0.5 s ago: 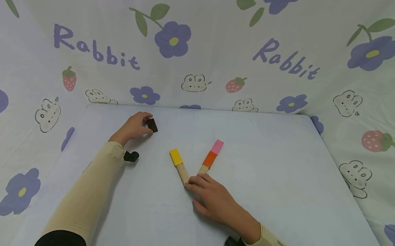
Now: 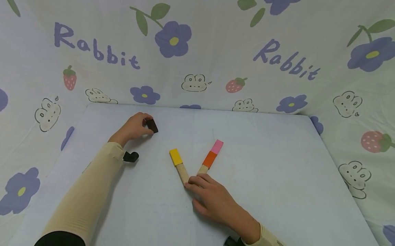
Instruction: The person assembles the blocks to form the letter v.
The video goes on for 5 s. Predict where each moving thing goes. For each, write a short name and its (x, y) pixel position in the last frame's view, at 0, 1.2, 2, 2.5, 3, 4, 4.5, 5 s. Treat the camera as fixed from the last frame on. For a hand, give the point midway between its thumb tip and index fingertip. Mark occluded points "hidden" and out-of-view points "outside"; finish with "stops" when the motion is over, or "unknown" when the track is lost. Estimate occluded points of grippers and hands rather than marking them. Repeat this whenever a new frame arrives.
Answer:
dark brown block: (152, 126) (153, 128) (156, 129) (158, 130) (160, 130) (162, 133) (165, 135) (167, 137)
left hand: (160, 125) (160, 127) (163, 128) (165, 129) (167, 130) (169, 132) (172, 134) (174, 136)

